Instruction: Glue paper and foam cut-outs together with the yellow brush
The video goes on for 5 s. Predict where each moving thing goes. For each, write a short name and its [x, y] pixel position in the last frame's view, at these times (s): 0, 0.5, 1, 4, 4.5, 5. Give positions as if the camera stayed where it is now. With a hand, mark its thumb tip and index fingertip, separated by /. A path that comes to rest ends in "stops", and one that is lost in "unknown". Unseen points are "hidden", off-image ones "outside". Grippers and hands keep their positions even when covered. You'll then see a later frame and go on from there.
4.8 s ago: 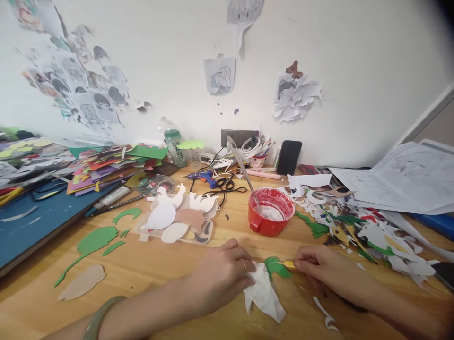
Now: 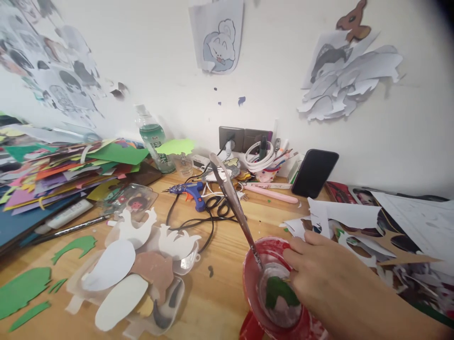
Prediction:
yellow brush-like tool: hidden hidden [316, 281] hidden [298, 285] [335, 298]
curved green foam cut-out: [281, 290] [282, 292] [288, 282] hidden [286, 287] [290, 290]
long metal spoon: [236, 208] [236, 208] [236, 208] [270, 278] [271, 276] [241, 226]
right hand: [299, 278]/[303, 299] [302, 268]/[303, 291] [351, 278]/[352, 301] unknown

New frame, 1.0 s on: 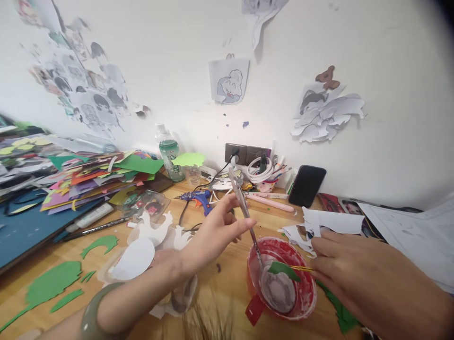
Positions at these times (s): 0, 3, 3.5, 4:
yellow brush-like tool: [304, 269] hidden [291, 275] [316, 280]
long metal spoon: [245, 213] [268, 256] [269, 253] [247, 223]
left hand: [252, 218]/[246, 201] [267, 246]/[282, 249] [270, 249]/[285, 246] [250, 224]/[259, 225]

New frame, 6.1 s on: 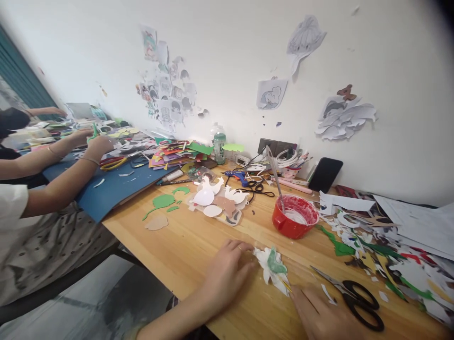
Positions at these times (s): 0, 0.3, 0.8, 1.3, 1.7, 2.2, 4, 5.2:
yellow brush-like tool: [289, 284] [290, 285] [295, 278] [299, 270] [282, 269] [287, 264] [295, 294] [306, 276]
left hand: [251, 263]/[256, 251] [265, 274]/[258, 252] [258, 269]/[255, 253] stops
right hand: [307, 304]/[289, 292] [314, 303]/[294, 295] [299, 277]/[304, 300] [313, 283]/[303, 274] [299, 284]/[284, 267] [295, 275]/[285, 261] [313, 312]/[292, 285] [322, 291]/[312, 282]

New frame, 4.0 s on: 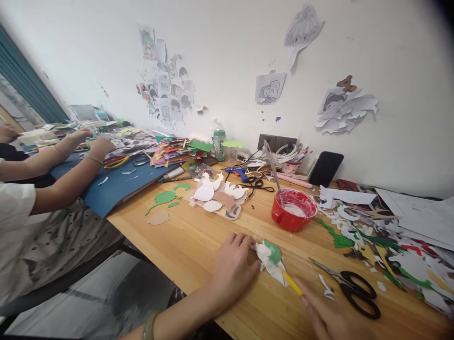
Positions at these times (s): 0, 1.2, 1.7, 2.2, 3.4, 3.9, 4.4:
yellow brush-like tool: [292, 283] [303, 265] [294, 265] hidden [282, 276] [286, 276] [290, 277]
curved green foam cut-out: [273, 253] [275, 250] [260, 242] hidden [280, 255] stops
crumpled white tissue: [272, 263] [272, 263] [272, 263] [272, 263] [273, 265] [277, 269] [279, 269]
left hand: [255, 260]/[255, 247] [255, 261]/[254, 247] [256, 260]/[253, 246] [255, 261]/[254, 244] [269, 254]/[272, 248] [274, 254]/[271, 257] [272, 251]/[276, 258]
right hand: [309, 300]/[290, 275] [318, 279]/[309, 272] [307, 271]/[295, 270] unknown

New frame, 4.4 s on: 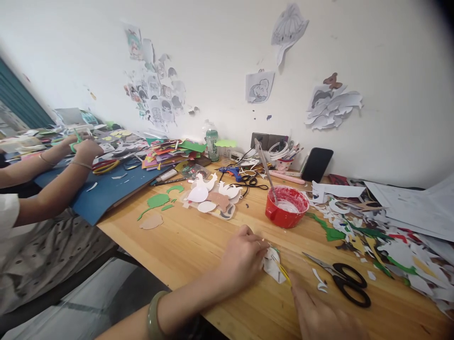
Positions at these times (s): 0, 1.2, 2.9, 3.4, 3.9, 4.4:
yellow brush-like tool: [284, 273] [286, 269] [285, 266] [289, 271] [277, 272] [275, 273]
left hand: [266, 249]/[270, 255] [267, 258]/[265, 259] [270, 257]/[269, 257] [260, 248]/[258, 250] [248, 243]/[254, 238] [249, 243]/[255, 239]
right hand: [316, 304]/[289, 276] [314, 297]/[291, 271] [310, 291]/[291, 269] [306, 288]/[293, 268] [294, 286]/[283, 266] [294, 294]/[281, 271]

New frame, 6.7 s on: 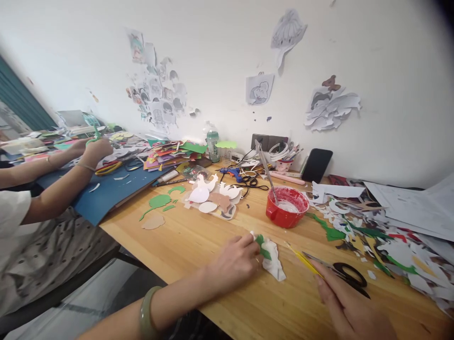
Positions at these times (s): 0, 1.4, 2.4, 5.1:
yellow brush-like tool: [306, 263] [284, 270] [279, 269] hidden
curved green foam cut-out: [262, 246] [263, 247] [258, 242] [132, 203]
left hand: [262, 257]/[261, 260] [253, 246]/[255, 250] [249, 244]/[249, 248] [132, 193]/[131, 196]
right hand: [324, 281]/[311, 256] [309, 300]/[286, 275] [295, 293]/[280, 270] unknown

